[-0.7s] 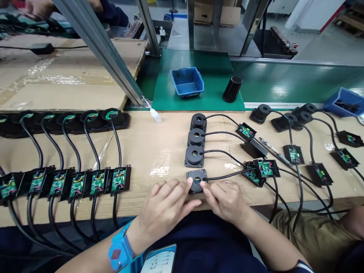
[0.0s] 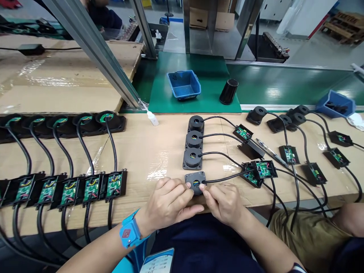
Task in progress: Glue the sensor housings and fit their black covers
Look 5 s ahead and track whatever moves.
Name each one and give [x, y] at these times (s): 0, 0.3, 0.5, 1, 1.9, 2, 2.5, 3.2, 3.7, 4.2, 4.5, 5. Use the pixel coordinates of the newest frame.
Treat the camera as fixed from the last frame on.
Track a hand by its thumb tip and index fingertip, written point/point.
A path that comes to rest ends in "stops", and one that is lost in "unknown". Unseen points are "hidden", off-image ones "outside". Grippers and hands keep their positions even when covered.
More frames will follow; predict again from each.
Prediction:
round black cover: [196, 184] [198, 184] [197, 181] [195, 181] [196, 184] [196, 184] [196, 184] [196, 183] [197, 184] [192, 183] [192, 179] [187, 173]
sensor housing with cable and circuit box: [196, 184] [197, 183] [196, 180] [193, 181] [194, 184] [195, 184] [195, 184] [195, 182] [196, 183] [190, 185] [192, 182] [188, 177]
left hand: [201, 203]/[193, 193] [203, 195]/[199, 189] [199, 191]/[200, 190] [195, 197]/[202, 193] [207, 216]/[198, 218] [207, 215]/[197, 216] [211, 222]/[198, 213] [205, 197]/[198, 202] [201, 191]/[197, 186] [200, 191]/[176, 164] [197, 189]/[182, 156] [189, 183]/[183, 149]
right hand: [205, 191]/[207, 200] [206, 191]/[204, 197] [206, 194]/[201, 189] [208, 190]/[203, 194] [210, 190]/[203, 194] [210, 191]/[203, 194] [210, 191]/[202, 192] [213, 194]/[205, 189] [220, 178]/[217, 180] [230, 181]/[235, 169] [262, 192]/[282, 162] [281, 174]/[276, 166]

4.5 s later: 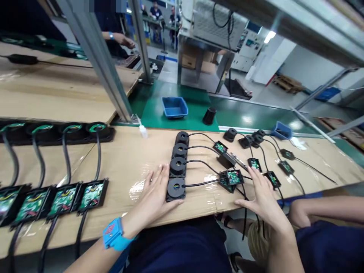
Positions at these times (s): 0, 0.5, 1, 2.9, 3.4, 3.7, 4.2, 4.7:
round black cover: [176, 187] [172, 182] [171, 184] [174, 170] [179, 167] [179, 167] [178, 168] [199, 156]
sensor housing with cable and circuit box: [176, 189] [172, 185] [171, 186] [175, 173] [177, 172] [178, 171] [180, 171] [205, 159]
bunch of covered sensors with cables: [180, 152] [180, 152] [180, 152] [192, 145] [196, 145] [198, 146] [199, 147] [228, 143]
slim metal tool: [239, 162] [239, 162] [249, 151] hidden hidden hidden hidden hidden
left hand: [180, 197]/[169, 164] [173, 192]/[170, 158] [173, 192]/[171, 161] [173, 191]/[184, 149] [189, 141]/[196, 131] [201, 139]/[204, 133] [177, 172]/[183, 135] [200, 173]/[208, 138]
right hand: [236, 196]/[248, 168] [249, 179]/[246, 173] [248, 152]/[244, 155] [253, 221]/[247, 210] unknown

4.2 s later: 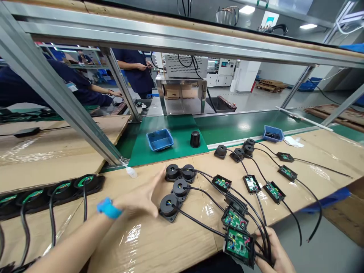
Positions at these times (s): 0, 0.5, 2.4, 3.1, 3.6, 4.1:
round black cover: [169, 203] [192, 182] hidden hidden hidden hidden
sensor housing with cable and circuit box: [169, 207] [195, 186] hidden hidden hidden hidden
bunch of covered sensors with cables: [181, 178] [206, 166] [234, 158] stops
bunch of three open sensors with cables: [57, 258] [57, 258] [57, 258] [65, 260] [105, 231] [116, 216]
left hand: [164, 210]/[170, 165] [194, 202]/[196, 161] [90, 272]/[94, 243] outside [69, 184]/[66, 178] [80, 184]/[74, 179]
right hand: [256, 246]/[254, 231] [272, 246]/[267, 233] outside/[162, 268] outside unknown

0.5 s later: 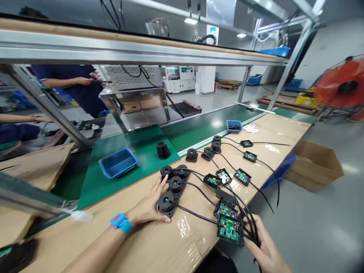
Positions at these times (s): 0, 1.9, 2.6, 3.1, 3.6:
bunch of covered sensors with cables: [176, 177] [203, 159] stops
left hand: [171, 221]/[166, 175] outside unknown
right hand: [246, 231]/[242, 220] outside unknown

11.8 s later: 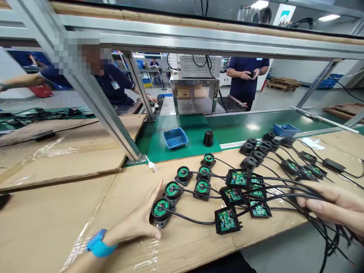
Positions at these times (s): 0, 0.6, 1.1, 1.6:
bunch of open sensors with cables: [232, 197] [243, 207] [244, 208] [237, 205]
left hand: [160, 234]/[162, 181] [170, 209]/[174, 169] [206, 185]/[211, 166] [205, 189]/[207, 162]

